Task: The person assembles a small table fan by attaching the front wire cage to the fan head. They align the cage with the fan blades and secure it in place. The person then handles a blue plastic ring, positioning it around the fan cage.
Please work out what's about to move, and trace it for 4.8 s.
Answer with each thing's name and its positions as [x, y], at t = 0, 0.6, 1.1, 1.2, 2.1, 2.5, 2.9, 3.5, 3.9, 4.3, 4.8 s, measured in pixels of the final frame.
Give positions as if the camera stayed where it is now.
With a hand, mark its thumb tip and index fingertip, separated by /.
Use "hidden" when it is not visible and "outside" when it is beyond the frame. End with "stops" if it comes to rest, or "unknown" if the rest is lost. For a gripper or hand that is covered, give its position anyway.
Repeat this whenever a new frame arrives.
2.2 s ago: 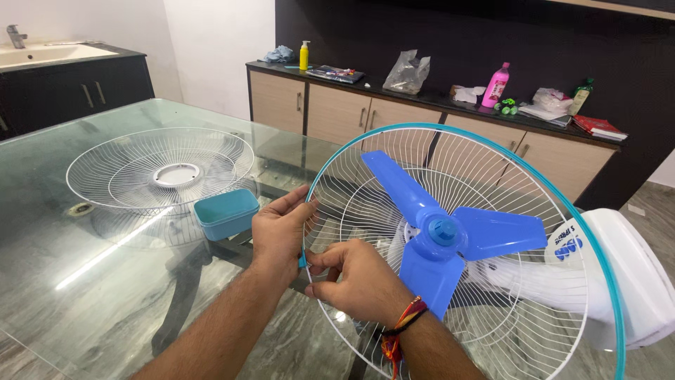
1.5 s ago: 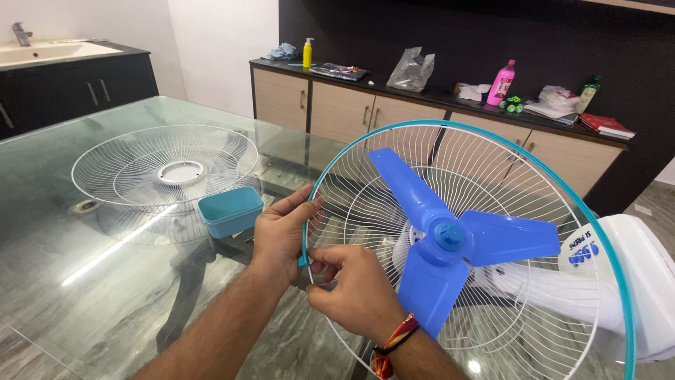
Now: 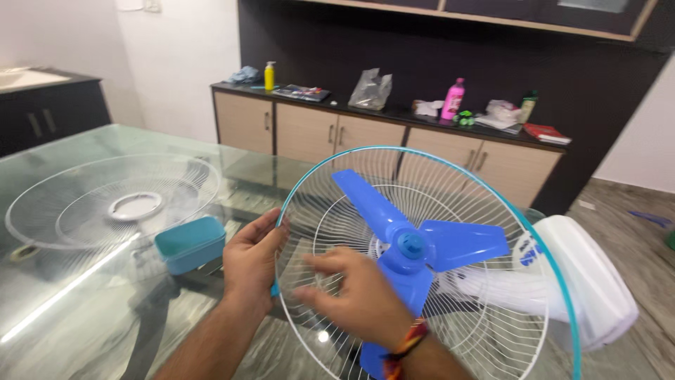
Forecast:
teal plastic rim ring: [411, 151] [417, 142] [407, 139] [407, 138] [402, 146] stops
right hand: [300, 298]/[306, 263] [558, 296]/[580, 269] [574, 285]/[580, 262] [575, 285]/[580, 263] [584, 303]/[590, 280] [579, 306]/[583, 286] [583, 309]/[587, 288] [579, 315]/[581, 296] [573, 320]/[570, 296] [578, 324]/[570, 303] [582, 311]/[578, 289]

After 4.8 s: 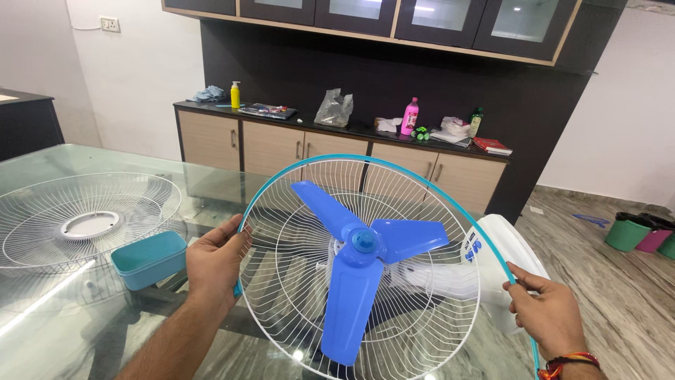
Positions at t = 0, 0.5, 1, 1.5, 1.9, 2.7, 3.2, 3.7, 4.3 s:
right hand: [511, 289]/[508, 271] [511, 294]/[507, 275] [514, 296]/[509, 276] [512, 301]/[506, 278] [503, 305]/[497, 280] [478, 296]/[476, 275] [476, 286]/[474, 272] [471, 301]/[470, 284] [431, 358]/[480, 284]

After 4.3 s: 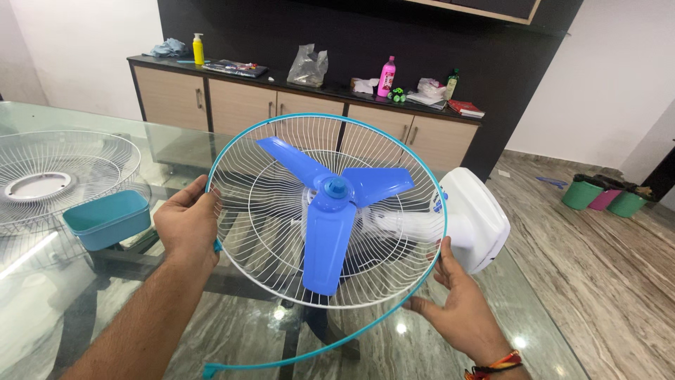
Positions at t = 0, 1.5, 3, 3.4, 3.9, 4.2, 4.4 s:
white table fan with blue blades: [336, 194] [338, 191] [343, 190] [346, 190] [352, 191] stops
left hand: [216, 190]/[208, 177] [222, 190]/[214, 177] [263, 226]/[256, 190] [232, 214]/[252, 191] [243, 209]/[253, 189] stops
right hand: [401, 296]/[448, 228] [381, 300]/[370, 287] [307, 276]/[297, 253] [316, 276]/[283, 250] [315, 280]/[285, 251] [317, 276]/[286, 257] [321, 277]/[283, 255]

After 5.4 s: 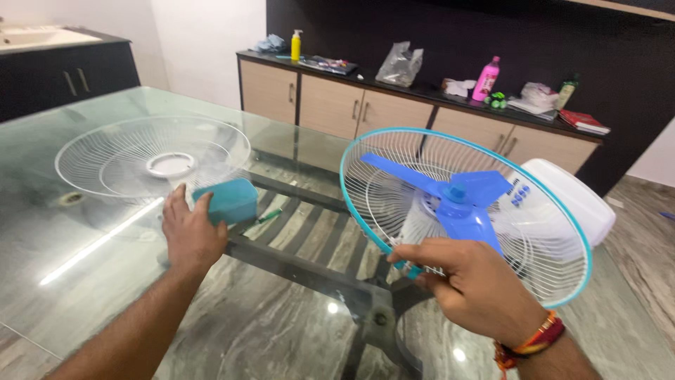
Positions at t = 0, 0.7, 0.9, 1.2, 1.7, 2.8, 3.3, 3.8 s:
teal plastic rim ring: [443, 134] [434, 126] [439, 129] [437, 130] [451, 130] [472, 140] [471, 136] [464, 140]
white table fan with blue blades: [458, 203] [455, 194] [461, 196] [452, 193] [461, 192] [477, 196] [475, 192] [469, 196]
light blue plastic container: [226, 203] [305, 238] [309, 240] [320, 246] stops
small metal screw: hidden hidden hidden [320, 248] hidden hidden hidden [341, 227]
left hand: [221, 224]/[209, 195] [291, 274]/[289, 257] [284, 258]/[278, 239] [296, 247]/[304, 244] [303, 251]/[303, 249] [274, 260]/[279, 255] [291, 249]/[299, 243] [333, 225]/[341, 222]
right hand: [429, 280]/[391, 253] [420, 271]/[396, 251] [427, 282]/[407, 262] [413, 269]/[383, 247] [414, 265]/[386, 243] [416, 264]/[386, 240] [415, 262]/[389, 241] [414, 267]/[387, 244]

